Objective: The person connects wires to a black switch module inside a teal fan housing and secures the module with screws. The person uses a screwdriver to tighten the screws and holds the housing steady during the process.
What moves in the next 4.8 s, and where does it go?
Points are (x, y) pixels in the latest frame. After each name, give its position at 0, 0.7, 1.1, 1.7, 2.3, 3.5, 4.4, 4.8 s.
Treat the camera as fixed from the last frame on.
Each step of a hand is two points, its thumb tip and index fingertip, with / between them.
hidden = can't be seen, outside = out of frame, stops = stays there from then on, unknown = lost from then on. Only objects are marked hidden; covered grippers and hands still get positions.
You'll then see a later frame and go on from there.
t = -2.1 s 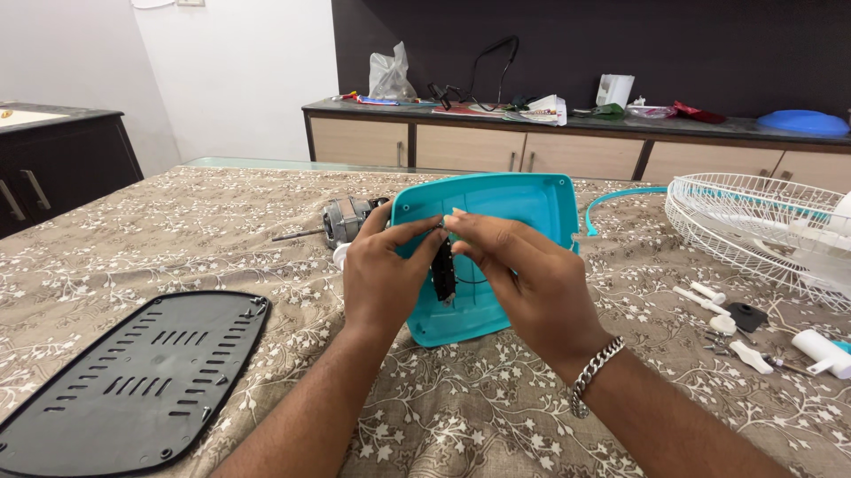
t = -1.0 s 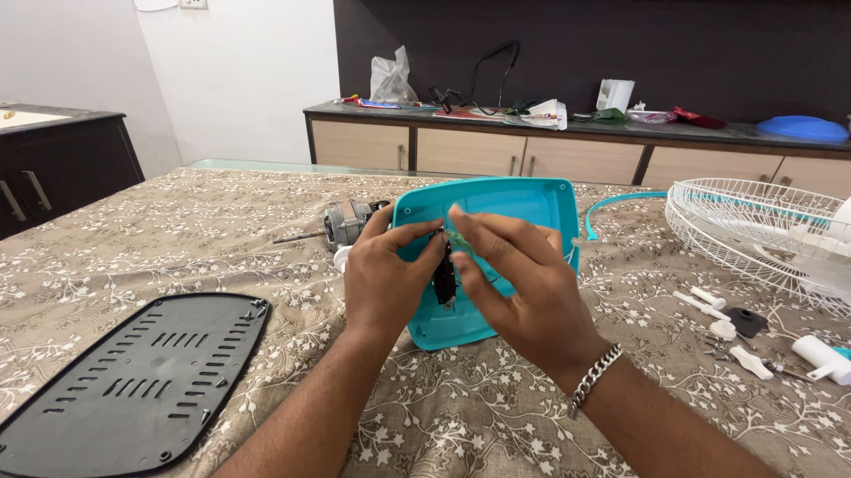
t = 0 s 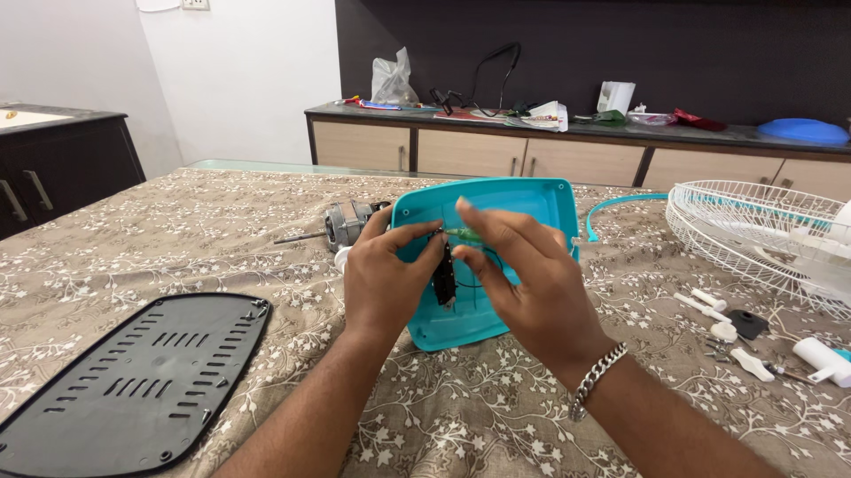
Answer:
green-handled screwdriver: (467, 235) (462, 242) (475, 249) (479, 245) (499, 210) (621, 345) (630, 346) (630, 346)
small silver screw: hidden hidden hidden hidden hidden hidden (160, 393) (298, 348)
left hand: (442, 238)/(437, 222) (443, 239)/(438, 218) (442, 241)/(437, 222) (442, 242)/(437, 223) (457, 257)/(442, 220) (219, 379)/(217, 377) (202, 426)/(187, 426) (299, 303)/(291, 305)
right hand: (465, 261)/(461, 208) (476, 261)/(463, 240) (473, 258)/(469, 238) (473, 255)/(468, 232) (494, 210)/(503, 170) (595, 303)/(602, 303) (600, 303)/(609, 304) (570, 256)/(571, 257)

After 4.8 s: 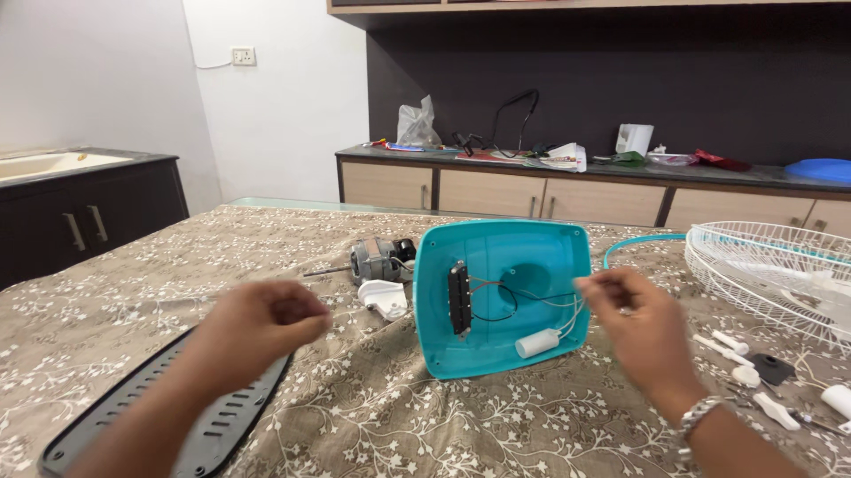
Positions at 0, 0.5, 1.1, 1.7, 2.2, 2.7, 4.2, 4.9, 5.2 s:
teal fan base housing: (501, 296) (501, 296) (501, 296) (510, 290) (504, 270) stops
small silver screw: (329, 369) (482, 324) hidden hidden (490, 324) (479, 321) stops
left hand: (331, 327)/(323, 328) (481, 341)/(468, 314) (430, 287)/(374, 257) (472, 306)/(460, 315) (473, 306)/(454, 300) (448, 294)/(449, 285) (448, 294)/(451, 287) stops
right hand: (585, 289)/(587, 291) (490, 333)/(471, 337) (494, 340)/(483, 346) (492, 349)/(488, 347) (509, 326)/(497, 321) (491, 323)/(481, 325) (485, 333)/(485, 320) stops

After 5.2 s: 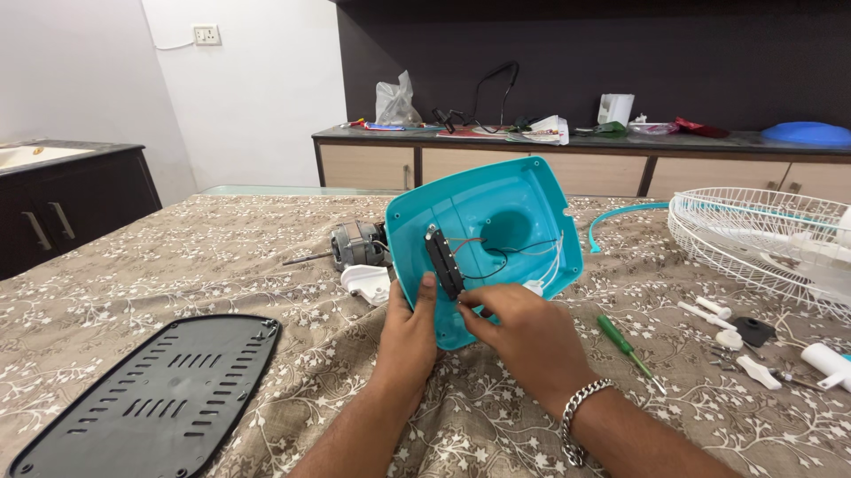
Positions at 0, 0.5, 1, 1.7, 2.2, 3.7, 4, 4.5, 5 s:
teal fan base housing: (484, 248) (486, 249) (488, 250) (489, 253) (474, 237) (466, 229) stops
green-handled screwdriver: (630, 352) (630, 352) (630, 352) (630, 352) (630, 352) (500, 266) (500, 267) (485, 270) (479, 259)
small silver screw: (460, 300) (459, 300) (458, 303) (460, 301) (459, 284) (459, 281) stops
left hand: (426, 276)/(431, 272) (426, 276)/(431, 271) (428, 277)/(433, 275) (426, 272)/(433, 271) (443, 278)/(427, 268) (458, 294)/(431, 271) (455, 291)/(429, 269) (454, 292)/(426, 270) (448, 289)/(424, 269)
right hand: (462, 316)/(467, 300) (459, 314)/(470, 304) (461, 313)/(473, 305) (467, 294)/(497, 309) (604, 341)/(627, 336) (493, 267)/(509, 257) (492, 267)/(510, 258) (470, 279)/(492, 255) (481, 260)/(481, 223)

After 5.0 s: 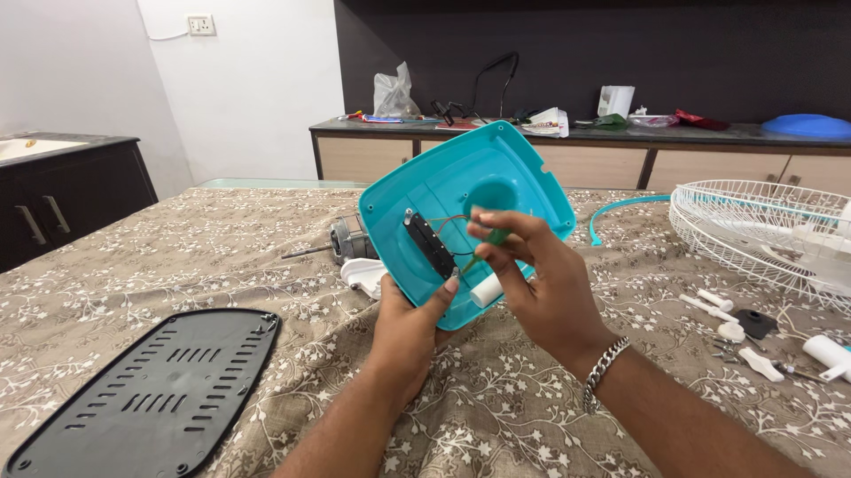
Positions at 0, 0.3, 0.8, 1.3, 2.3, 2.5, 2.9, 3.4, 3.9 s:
right hand: (483, 253)/(483, 216) (489, 266)/(477, 226) (480, 269)/(474, 213) (470, 271)/(465, 219) (478, 269)/(476, 223) (468, 281)/(466, 233) (473, 270)/(473, 206) (488, 255)/(492, 203) (473, 275)/(448, 216)

